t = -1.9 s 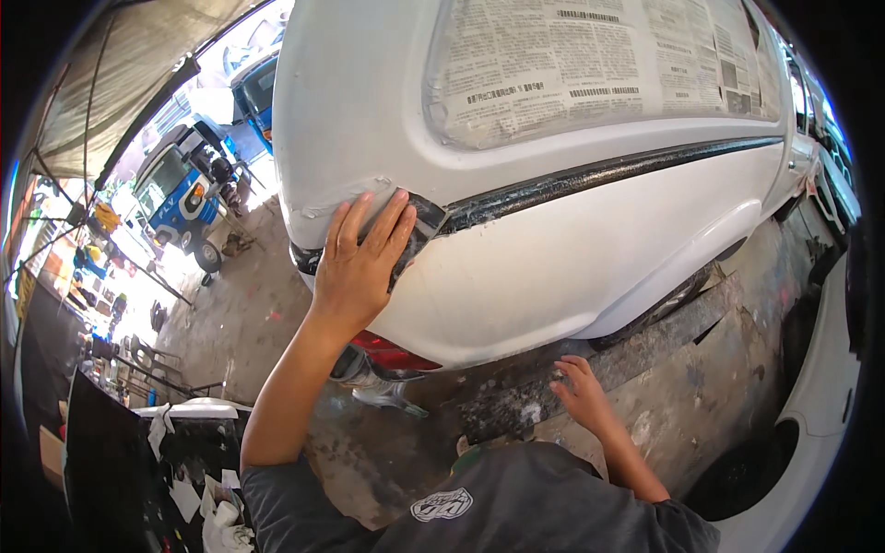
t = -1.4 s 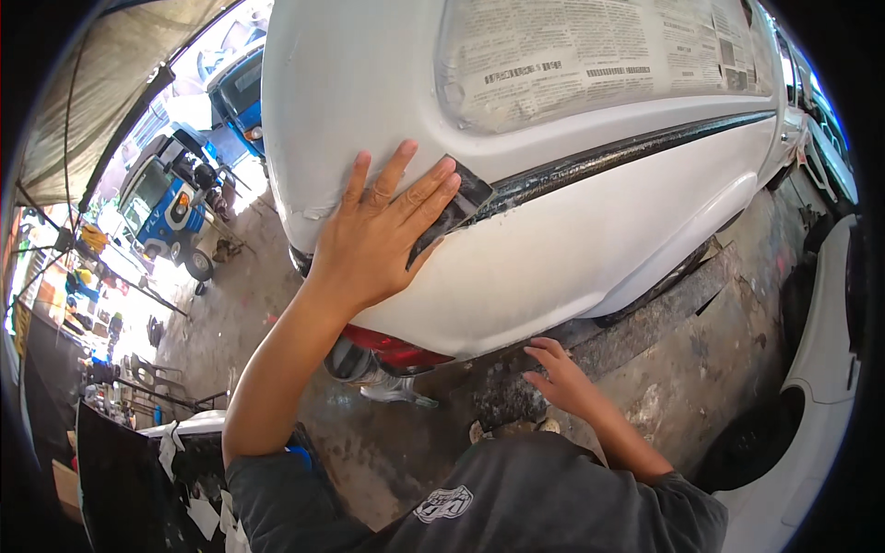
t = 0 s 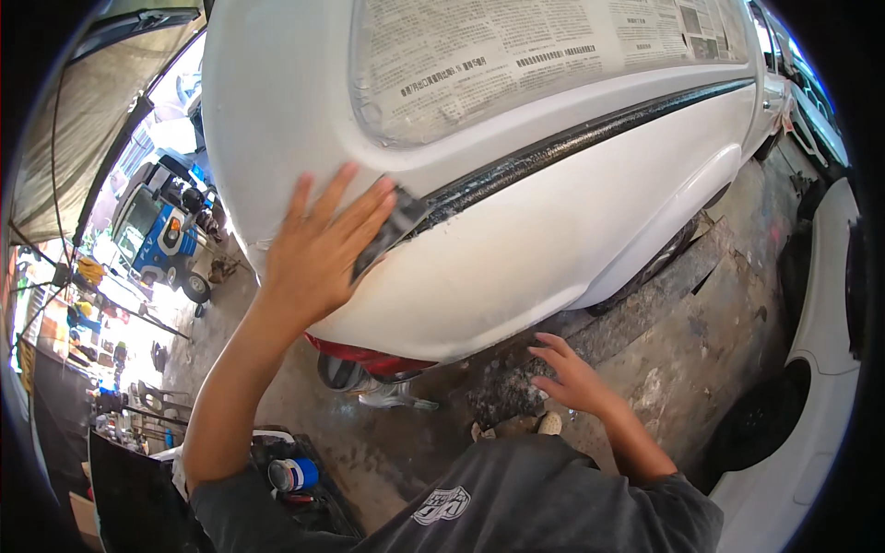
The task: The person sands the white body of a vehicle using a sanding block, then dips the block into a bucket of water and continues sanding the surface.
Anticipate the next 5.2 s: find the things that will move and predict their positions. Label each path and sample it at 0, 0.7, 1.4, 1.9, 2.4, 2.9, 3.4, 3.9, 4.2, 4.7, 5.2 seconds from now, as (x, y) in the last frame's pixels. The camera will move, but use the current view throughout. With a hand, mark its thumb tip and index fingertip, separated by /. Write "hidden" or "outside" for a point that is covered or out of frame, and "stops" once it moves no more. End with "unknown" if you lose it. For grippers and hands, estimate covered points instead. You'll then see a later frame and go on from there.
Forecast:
dark gray sandpaper sheet: (396, 221) (408, 206) (495, 306) (362, 218) (333, 187) (308, 110) (302, 71) (311, 50) outside outside (385, 206)
left hand: (389, 253)/(395, 196) (407, 241)/(404, 187) (502, 332)/(463, 274) (349, 204)/(357, 207) (196, 66)/(168, 58) (208, 58)/(180, 52) (237, 55)/(202, 42) (237, 49)/(205, 33) (251, 35)/(215, 21) (256, 32)/(216, 17) (226, 47)/(190, 38)
right hand: (528, 385)/(525, 354) (550, 372)/(542, 335) (492, 329)/(486, 259) (407, 233)/(374, 180) (349, 228)/(346, 153) (310, 173)/(337, 93) (310, 124)/(339, 58) (299, 111)/(339, 48) (306, 15)/outside (310, 31)/outside (436, 236)/(388, 174)

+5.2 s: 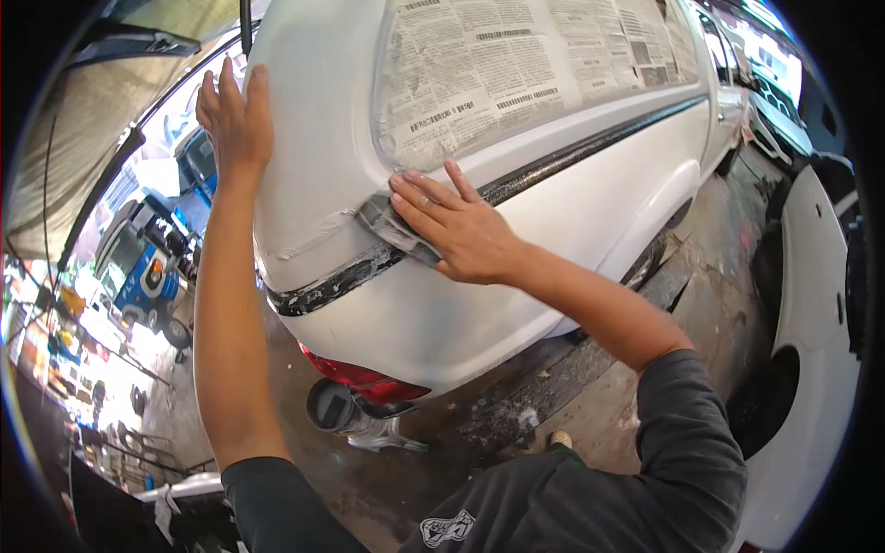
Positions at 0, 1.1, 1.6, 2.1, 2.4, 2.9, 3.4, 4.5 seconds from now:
dark gray sandpaper sheet: (391, 227) (387, 224) (538, 387) (385, 308) (340, 214) (333, 209) (327, 213) (326, 206)
left hand: (260, 75)/(224, 61) (266, 77)/(225, 59) (562, 398)/(525, 337) (384, 297)/(383, 284) (352, 196)/(327, 209) (352, 190)/(341, 220) (344, 193)/(337, 226) (343, 182)/(328, 212)
right hand: (435, 254)/(396, 198) (443, 247)/(398, 200) (548, 384)/(526, 376) (574, 332)/(561, 316) (587, 339)/(571, 331) (578, 324)/(563, 322) (577, 318)/(563, 317) (583, 318)/(570, 317)

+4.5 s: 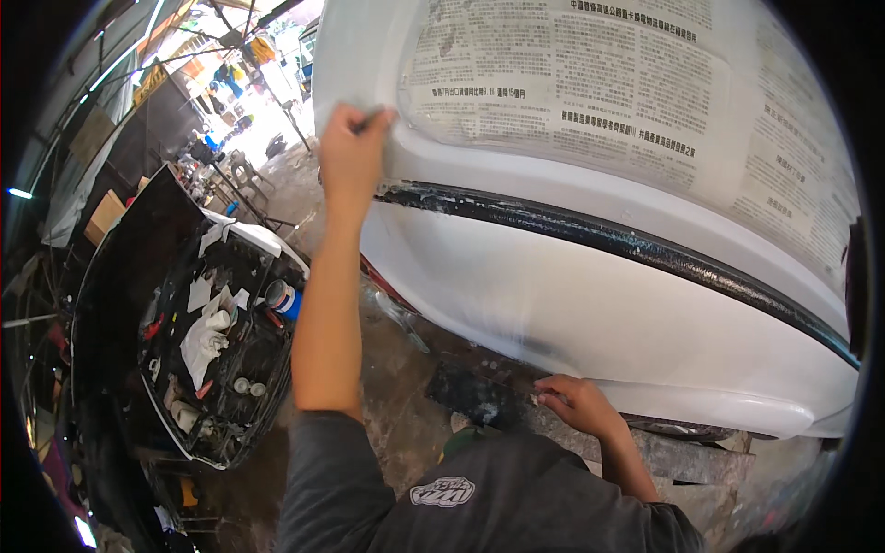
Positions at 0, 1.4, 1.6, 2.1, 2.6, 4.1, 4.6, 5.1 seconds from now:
dark gray sandpaper sheet: (365, 123) (385, 5) (370, 77) (376, 4) (356, 91) (330, 78) (369, 39) (359, 79)
left hand: (392, 109)/(368, 128) (410, 17)/(380, 19) (401, 54)/(376, 58) outside (383, 85)/(358, 82) (416, 299)/(435, 273) (421, 354)/(436, 349) (425, 350)/(442, 346)
right hand: (544, 399)/(541, 385) (529, 405)/(526, 390) (536, 407)/(534, 392) (536, 412)/(534, 396) (548, 412)/(546, 397) (381, 136)/(351, 75) (352, 101)/(383, 38) (344, 121)/(376, 68)

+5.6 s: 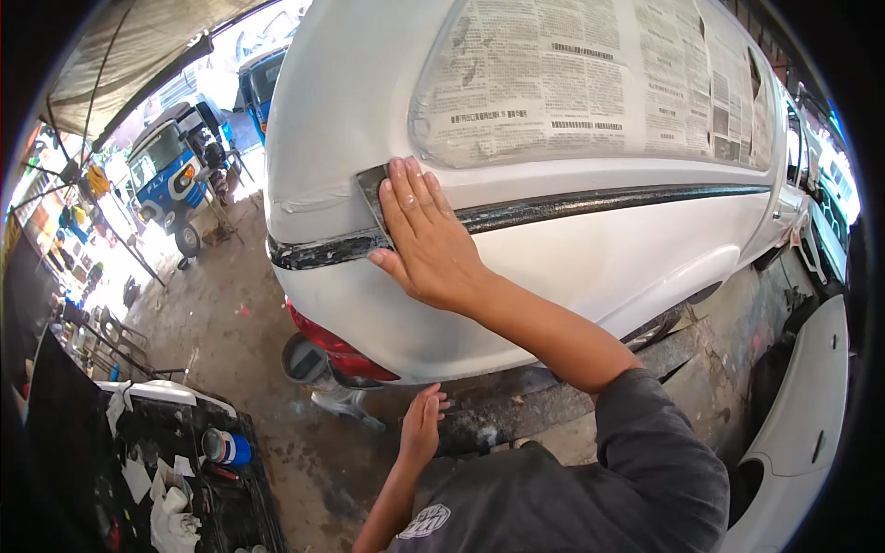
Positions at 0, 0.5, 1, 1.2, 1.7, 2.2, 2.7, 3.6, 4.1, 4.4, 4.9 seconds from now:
dark gray sandpaper sheet: (375, 198) (442, 219) (447, 221) (388, 232) (428, 230) (386, 208) (389, 218) (560, 319) (596, 447) (587, 458) (593, 469)
left hand: (430, 401)/(437, 389) (438, 401)/(442, 384) (440, 401)/(441, 381) (445, 394)/(446, 371) (420, 409)/(419, 385) (422, 413)/(421, 389) (404, 408)/(407, 382) (403, 200)/(376, 136) (469, 18)/outside (450, 45)/outside (399, 199)/(400, 124)
right hand: (386, 262)/(396, 188) (450, 269)/(445, 204) (466, 272)/(446, 208) (436, 282)/(406, 218) (451, 280)/(429, 214) (414, 258)/(394, 189) (428, 266)/(415, 206) (560, 350)/(571, 305) (589, 451)/(600, 443) (584, 459)/(593, 456) (589, 470)/(597, 469)

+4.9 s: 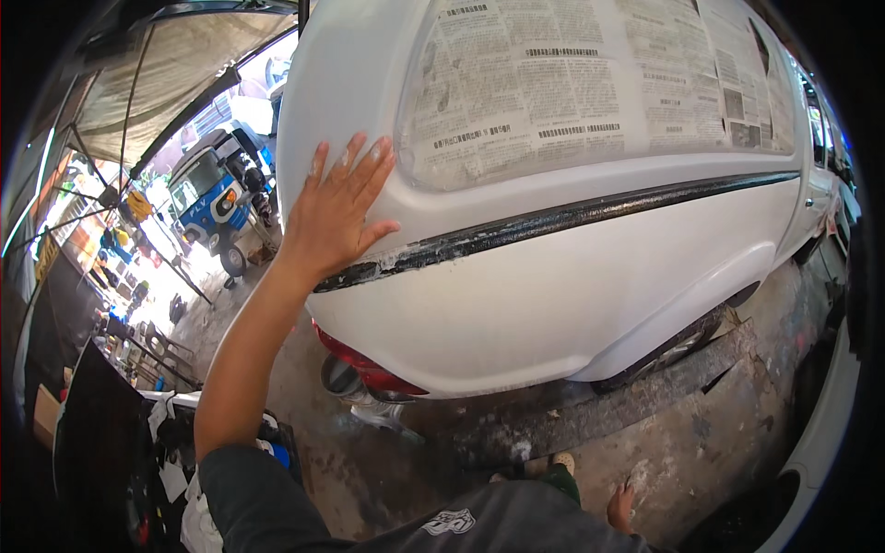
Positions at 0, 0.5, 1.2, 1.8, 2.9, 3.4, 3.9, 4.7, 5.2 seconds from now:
dark gray sandpaper sheet: (625, 485) (630, 485) (608, 528) (408, 501) (327, 430) (365, 394) hidden hidden hidden
left hand: (397, 226)/(389, 156) (496, 272)/(461, 215) (630, 449)/(628, 413) (414, 522)/(401, 487) (311, 426)/(314, 410) (354, 388)/(356, 380) (363, 409)/(366, 414) (366, 411)/(370, 416) (355, 393)/(356, 396)
right hand: (620, 486)/(630, 485) (625, 488)/(635, 485) (609, 529)/(608, 524) (395, 500)/(401, 493) (350, 394)/(342, 385) (354, 374)/(361, 370) (351, 378)/(355, 372) (352, 378)/(355, 373) (351, 375)/(358, 360)

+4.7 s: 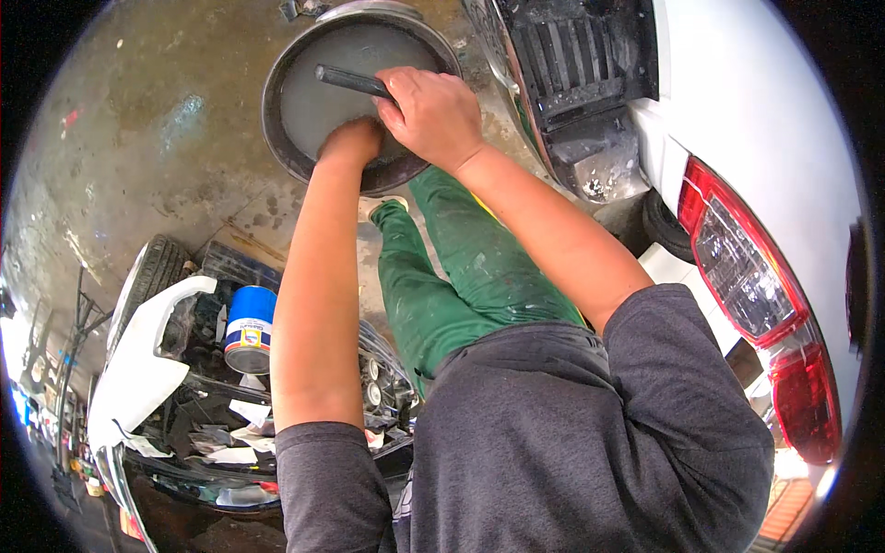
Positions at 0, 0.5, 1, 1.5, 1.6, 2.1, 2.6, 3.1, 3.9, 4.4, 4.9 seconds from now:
dark gray sandpaper sheet: hidden hidden (309, 202) (299, 271) (295, 275) (348, 284) (363, 292) (354, 119) stops
flat black sanding block: (355, 82) (360, 60) (364, 43) (388, 107) (395, 118) (363, 88) stops
left hand: (371, 131)/(372, 130) (357, 119)/(355, 119) (301, 266)/(292, 245) (307, 371)/(284, 348) (303, 381)/(288, 360) (364, 406)/(353, 386) (348, 392)/(357, 378) (363, 316)/(350, 293) (382, 369)/(397, 358) (377, 416)/(384, 403) (412, 408)/(416, 400)
right hand: (381, 105)/(387, 84) (376, 97)/(386, 45) (382, 102)/(354, 74) (392, 211)/(422, 135) (383, 267)/(400, 187) (397, 390)/(392, 353) (400, 390)/(399, 363) (469, 215)/(483, 163) (513, 308)/(512, 293) (522, 359)/(519, 349) (535, 375)/(530, 361)

